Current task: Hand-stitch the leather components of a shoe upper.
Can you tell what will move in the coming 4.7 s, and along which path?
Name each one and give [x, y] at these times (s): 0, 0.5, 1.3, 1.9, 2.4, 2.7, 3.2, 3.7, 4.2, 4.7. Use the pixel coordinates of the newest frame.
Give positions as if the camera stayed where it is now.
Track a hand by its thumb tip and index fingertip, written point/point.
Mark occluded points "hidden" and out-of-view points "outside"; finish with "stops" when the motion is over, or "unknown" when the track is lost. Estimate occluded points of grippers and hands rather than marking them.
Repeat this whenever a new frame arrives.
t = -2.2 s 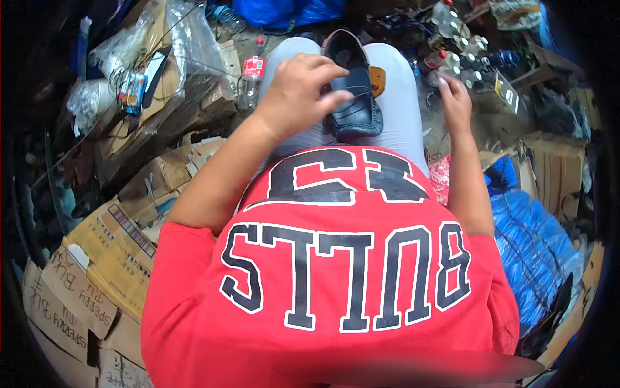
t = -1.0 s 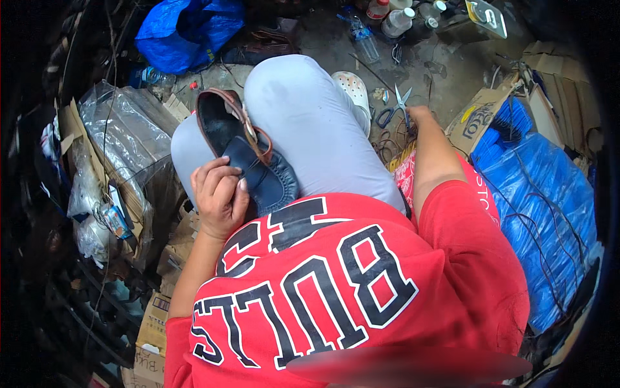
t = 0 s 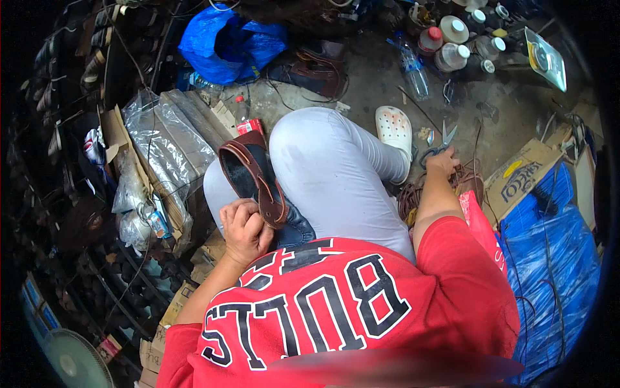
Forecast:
navy and brown leather shoe upper: [263, 192] [270, 197] [268, 210] [263, 209] [267, 213] [274, 208] [276, 200] [278, 191] [276, 189] [276, 197]
blue-handled scissors: [444, 146] [457, 134] [225, 337] [189, 329] [187, 338] [312, 190] [441, 144] [371, 80] hidden hidden
left hand: [270, 225]/[264, 217] [269, 216]/[265, 213] [273, 226]/[272, 221] [278, 236]/[277, 229] [278, 240]/[276, 236] [261, 215]/[260, 211] [266, 210]/[262, 206] [266, 207]/[262, 204] [267, 205]/[263, 203] [219, 201]/[231, 195]
right hand: [432, 157]/[454, 148] [448, 138]/[468, 129] [388, 303]/[388, 232] [304, 272]/[322, 238] [315, 267]/[322, 236] [419, 136]/[420, 76] [444, 149]/[457, 142] [419, 93]/[425, 69] outside [295, 30]/[281, 19]

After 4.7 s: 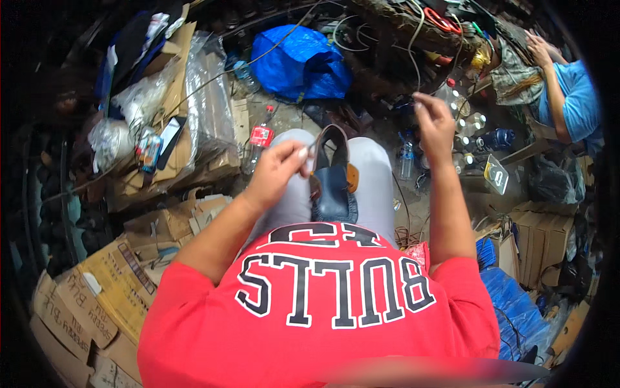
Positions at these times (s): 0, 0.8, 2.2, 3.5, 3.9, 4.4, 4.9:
long dark stitching thread: hidden [306, 147] [269, 175] [288, 175] [288, 176] [289, 185] [273, 132]
metal sewing needle: hidden [317, 114] [305, 105] [319, 131] [320, 131] [307, 146] [319, 161]
left hand: [306, 155]/[311, 158] [290, 137]/[297, 117] [291, 117]/[295, 101] [307, 142]/[310, 125] [304, 142]/[304, 128] [286, 132]/[285, 129] [221, 106]/[217, 104]
right hand: [417, 104]/[415, 94] [315, 126]/[314, 129] [310, 117]/[306, 111] [329, 133]/[323, 129] [329, 134]/[322, 131] [311, 149]/[311, 149] [328, 165]/[327, 165]

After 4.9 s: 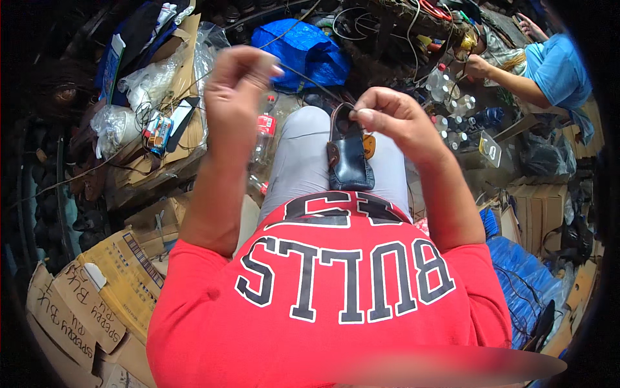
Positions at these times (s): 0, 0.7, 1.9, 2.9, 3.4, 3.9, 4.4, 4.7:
navy and brown leather shoe upper: [350, 151] [350, 151] [365, 117] [256, 186] [264, 205] [253, 247] [275, 234] [304, 203]
long dark stitching thread: [315, 84] [343, 72] hidden hidden hidden [337, 214] [356, 226] [367, 234]
metal sewing needle: [354, 113] [465, 118] hidden hidden hidden hidden hidden hidden
left hand: [267, 59]/[263, 58] [153, 87]/[155, 85] [356, 68]/[377, 83] [258, 178]/[282, 165] [267, 198]/[290, 176] [296, 262]/[299, 234] [303, 265]/[311, 233] [311, 245]/[328, 193]
right hand: [364, 115]/[359, 118] [472, 117]/[469, 117] unknown

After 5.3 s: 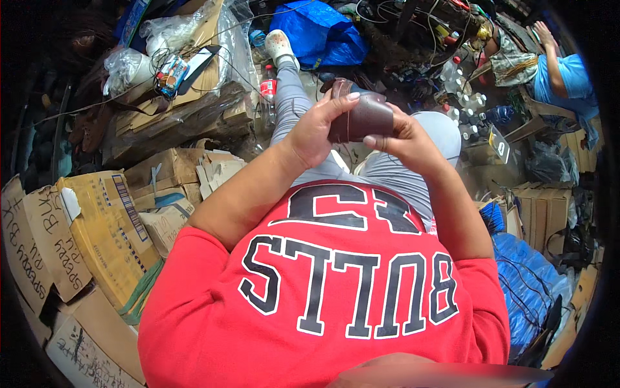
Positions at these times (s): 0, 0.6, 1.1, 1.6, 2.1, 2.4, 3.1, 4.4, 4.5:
navy and brown leather shoe upper: [358, 113] [356, 104] [354, 126] [354, 129] [356, 129] [357, 130] [361, 128] [330, 72] [345, 65]
long dark stitching thread: [399, 170] [403, 167] [405, 162] [392, 154] [391, 153] [390, 154] [397, 158] hidden hidden
left hand: [350, 93]/[366, 89] [345, 101]/[359, 85] [336, 85]/[372, 101] [341, 84]/[375, 105] [345, 85]/[374, 104] [346, 85]/[375, 106] [359, 93]/[379, 110] [346, 55]/[350, 51] [356, 52]/[357, 44]
right hand: [367, 141]/[358, 121] [382, 145]/[375, 121] [390, 124]/[380, 111] [377, 134]/[363, 116] [377, 132]/[364, 118] [377, 130]/[364, 116] [379, 133]/[369, 121] unknown

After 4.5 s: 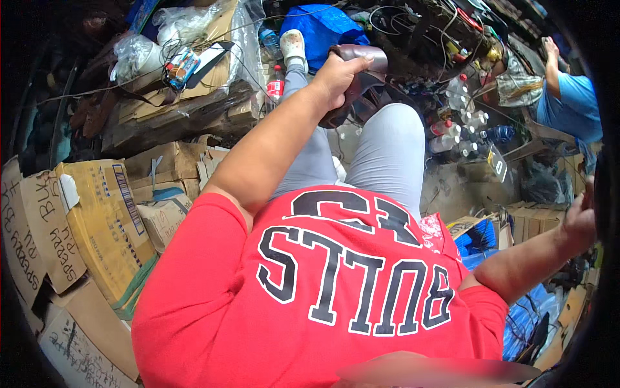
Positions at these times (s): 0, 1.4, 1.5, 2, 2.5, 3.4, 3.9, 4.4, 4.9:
navy and brown leather shoe upper: [356, 76] [380, 114] [378, 118] [377, 124] [381, 130] [376, 130] stops
long dark stitching thread: hidden [399, 162] [397, 162] [396, 166] [407, 172] [404, 172] [404, 171] [406, 171] [399, 169]
metal sewing needle: hidden [397, 121] [396, 124] [394, 121] [395, 124] [388, 127] [389, 129] [387, 129] [381, 124]
left hand: [369, 64]/[371, 56] [383, 118]/[388, 103] [378, 113]/[380, 105] [377, 107]/[380, 105] [383, 121]/[387, 107] [380, 120]/[386, 109] [382, 125]/[389, 115] [380, 126]/[388, 113] [376, 123]/[384, 112]

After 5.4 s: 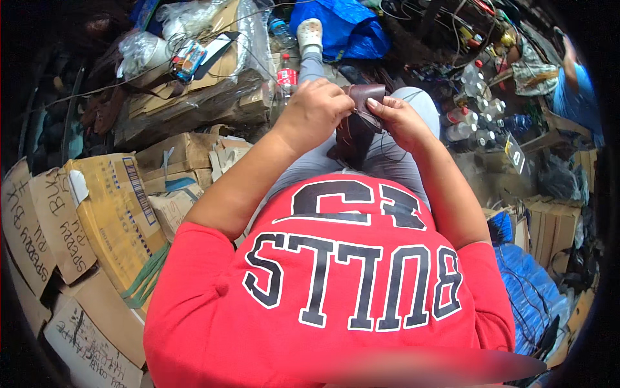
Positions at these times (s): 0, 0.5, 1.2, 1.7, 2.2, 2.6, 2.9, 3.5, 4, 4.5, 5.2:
navy and brown leather shoe upper: [359, 120] [354, 118] [368, 122] [389, 115] [383, 127] [382, 124] stops
long dark stitching thread: [392, 157] [391, 151] [378, 147] [324, 120] [313, 144] [323, 131] [323, 131] [321, 131] [321, 132] [316, 132] [175, 144]
metal sewing needle: [356, 112] [340, 105] [364, 112] [237, 97] hidden hidden hidden hidden hidden hidden hidden
left hand: [344, 110]/[349, 105] [315, 106]/[327, 101] [325, 125]/[335, 121] [247, 75]/[261, 84] [168, 105]/[170, 103] [179, 65]/[180, 59] [184, 66]/[183, 60] [181, 64]/[181, 58] [176, 69]/[178, 62] [164, 68]/[166, 61] [206, 348]/[215, 342]
right hand: [370, 99]/[361, 105] [362, 99]/[355, 101] [386, 91]/[378, 91] [411, 92]/[398, 87] [402, 114]/[392, 112] stops

